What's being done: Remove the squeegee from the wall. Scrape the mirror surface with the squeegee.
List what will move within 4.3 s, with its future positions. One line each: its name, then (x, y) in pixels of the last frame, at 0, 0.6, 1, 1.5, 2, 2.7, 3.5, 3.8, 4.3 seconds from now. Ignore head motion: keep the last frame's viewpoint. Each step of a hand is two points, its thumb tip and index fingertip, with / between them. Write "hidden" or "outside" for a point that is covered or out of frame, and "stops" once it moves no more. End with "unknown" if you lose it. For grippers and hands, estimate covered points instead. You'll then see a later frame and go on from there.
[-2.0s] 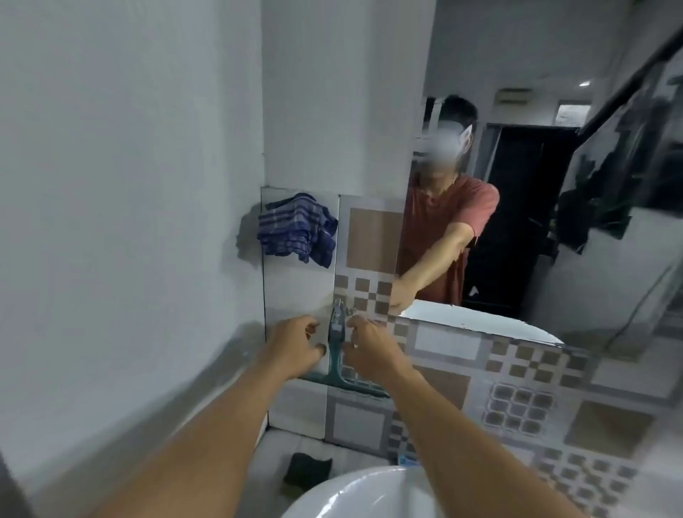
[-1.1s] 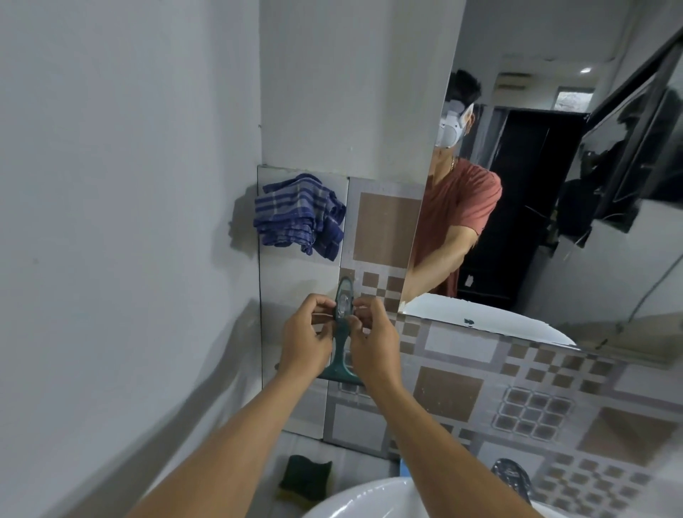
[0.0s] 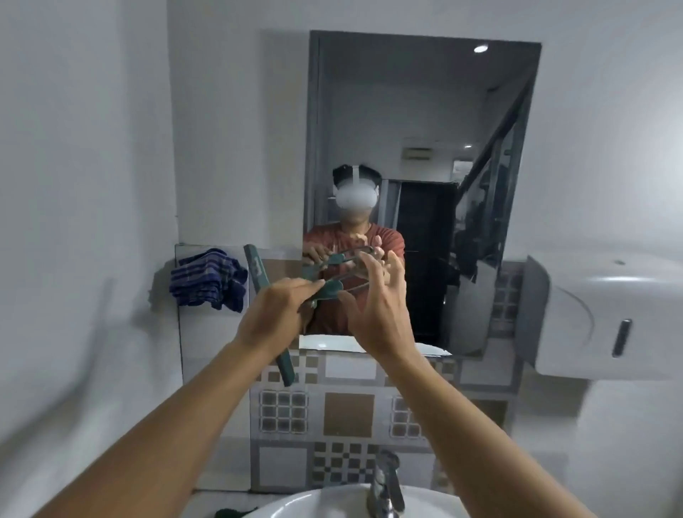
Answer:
teal squeegee: (293, 301) (344, 207) (347, 134) (344, 107) (363, 102) (422, 103) (479, 101) (489, 114) (483, 150)
left hand: (303, 300)/(321, 275) (340, 225)/(347, 206) (349, 263)/(350, 246) (347, 263)/(342, 216) (347, 265)/(342, 218) (346, 266)/(341, 218) (349, 260)/(344, 212) (347, 263)/(345, 214) (337, 279)/(339, 231)
right hand: (341, 293)/(357, 257) (373, 228)/(374, 202) (374, 146)/(374, 124) (370, 109)/(359, 93) (388, 102)/(374, 87) (448, 110)/(439, 89) (512, 113)/(504, 92) (515, 134)/(511, 115) (484, 179)/(483, 170)

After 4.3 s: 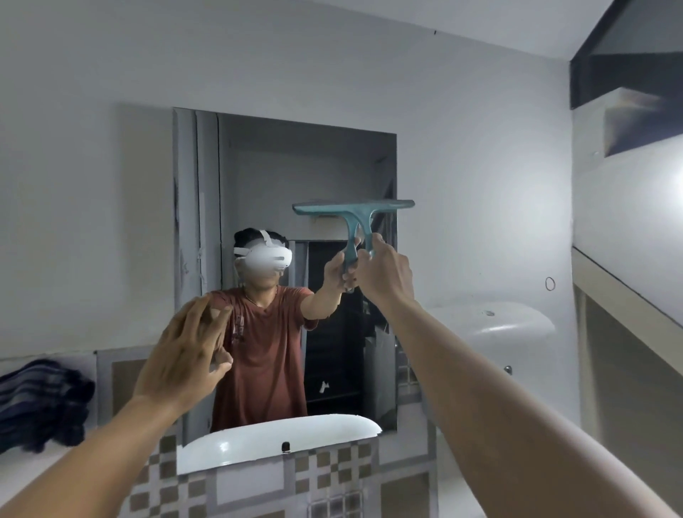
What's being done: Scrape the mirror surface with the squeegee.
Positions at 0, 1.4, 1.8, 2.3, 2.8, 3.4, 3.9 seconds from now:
teal squeegee: (361, 222) (246, 255) (255, 257) (269, 273) (300, 267) (351, 262) (361, 277)
left hand: (223, 373)/(222, 313) (199, 419)/(205, 346) (201, 422)/(196, 346) (203, 387)/(197, 341) (199, 320)/(208, 262) (213, 311)/(213, 258) (210, 315)/(212, 259)
right hand: (366, 249)/(366, 240) (230, 287)/(258, 256) (264, 290)/(276, 279) (303, 286)/(285, 258) (338, 279)/(315, 251) (383, 279)/(368, 253) (380, 306)/(375, 279)

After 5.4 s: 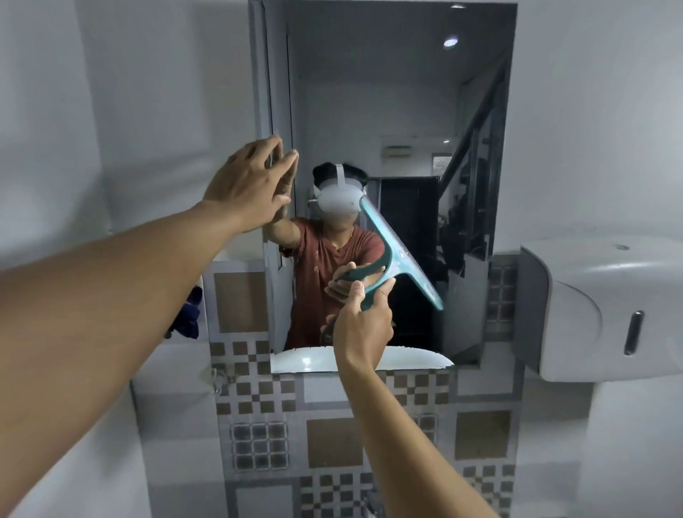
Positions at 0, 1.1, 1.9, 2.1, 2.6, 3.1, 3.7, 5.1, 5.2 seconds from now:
teal squeegee: (392, 269) (321, 280) (369, 282) (394, 273) (435, 271) (455, 273) (456, 308) (408, 355) (403, 356)
left hand: (286, 198)/(289, 150) (278, 193)/(288, 150) (299, 246)/(299, 189) (314, 256)/(317, 198) (318, 261)/(324, 200) (318, 261)/(325, 201) (318, 247)/(329, 197) (317, 248)/(321, 199) (316, 247)/(321, 199)
right hand: (363, 284)/(395, 274) (314, 319)/(332, 284) (408, 298)/(381, 270) (435, 293)/(411, 262) (472, 290)/(455, 257) (489, 299)/(476, 264) (466, 348)/(472, 313) (381, 375)/(413, 360) (373, 374)/(405, 361)

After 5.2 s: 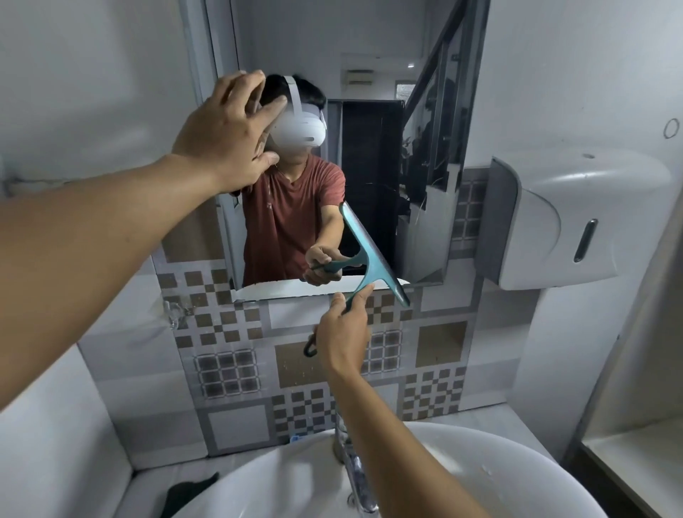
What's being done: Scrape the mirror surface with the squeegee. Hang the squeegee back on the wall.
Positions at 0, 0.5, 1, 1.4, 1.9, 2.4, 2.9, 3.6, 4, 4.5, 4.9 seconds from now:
teal squeegee: (371, 276) (340, 290) (280, 296) (277, 302) (284, 316) (293, 339) (329, 351) (305, 434) (215, 447) (144, 438) (142, 388)
left hand: (272, 158)/(274, 96) (271, 157)/(272, 95) (266, 157)/(270, 95) (266, 158)/(272, 94) (265, 159)/(268, 101) (264, 162)/(265, 113) (300, 314)/(318, 299) (310, 382)/(317, 370) (254, 341)/(249, 300) (176, 352)/(174, 324) (165, 340)/(165, 304)
right hand: (341, 295)/(373, 281) (309, 302)/(346, 289) (251, 323)/(292, 299) (261, 344)/(291, 307) (293, 363)/(305, 315) (297, 386)/(300, 360) (341, 374)/(339, 366) (357, 327)/(355, 311) (269, 280)/(268, 256) (195, 329)/(184, 294) (187, 328)/(169, 291)

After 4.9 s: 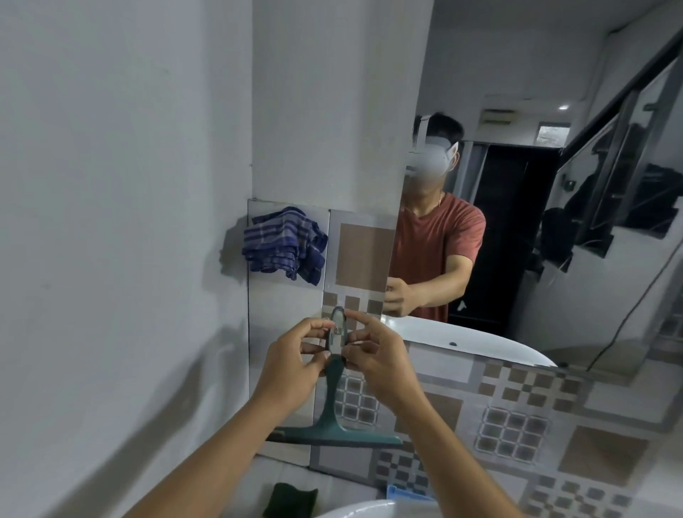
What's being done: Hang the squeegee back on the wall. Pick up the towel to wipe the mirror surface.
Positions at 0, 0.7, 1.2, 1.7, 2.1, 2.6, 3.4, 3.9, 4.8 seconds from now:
teal squeegee: (330, 406) (317, 376) (324, 372) (324, 372) (324, 372) (324, 372) (324, 372) (324, 372) hidden
blue plaid towel: (285, 245) (285, 245) (285, 245) (287, 240) (291, 242) (294, 240) (439, 235) (621, 160) outside
left hand: (327, 357)/(338, 325) (316, 366)/(322, 336) (303, 338)/(306, 317) (272, 215)/(283, 202) (279, 228)/(282, 198) (295, 217)/(293, 200) (434, 182)/(435, 186) (633, 113)/(607, 117) (493, 195)/(490, 122)
right hand: (346, 351)/(342, 314) (335, 362)/(328, 329) (333, 331)/(333, 312) (307, 222)/(302, 209) (313, 230)/(309, 234) (324, 229)/(318, 224) (466, 189)/(465, 177) (588, 159)/(624, 125) outside

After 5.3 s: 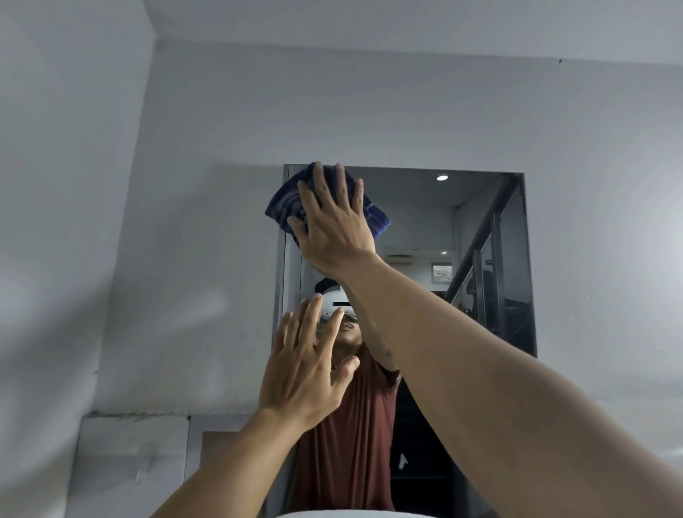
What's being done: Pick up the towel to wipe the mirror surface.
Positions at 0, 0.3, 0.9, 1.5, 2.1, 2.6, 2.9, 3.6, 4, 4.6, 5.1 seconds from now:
blue plaid towel: (323, 208) (312, 215) (386, 209) (471, 212) (497, 283) (424, 283) (365, 259) (314, 308) (382, 325) (476, 303) (500, 351)
left hand: (352, 355)/(334, 310) (352, 356)/(335, 308) (352, 359)/(335, 308) (354, 362)/(337, 307) (349, 400)/(326, 348) (333, 460)/(311, 392) (330, 462)/(309, 396) (328, 470)/(307, 403) (328, 469)/(308, 401) (332, 336)/(321, 288) (329, 320)/(328, 268)
right hand: (294, 217)/(306, 182) (289, 226)/(288, 192) (366, 208)/(373, 172) (454, 204)/(470, 170) (476, 276)/(499, 241) (397, 275)/(422, 241) (338, 260)/(358, 221) (295, 325)/(285, 284) (362, 337)/(361, 293) (457, 297)/(473, 260) (480, 344)/(504, 309)

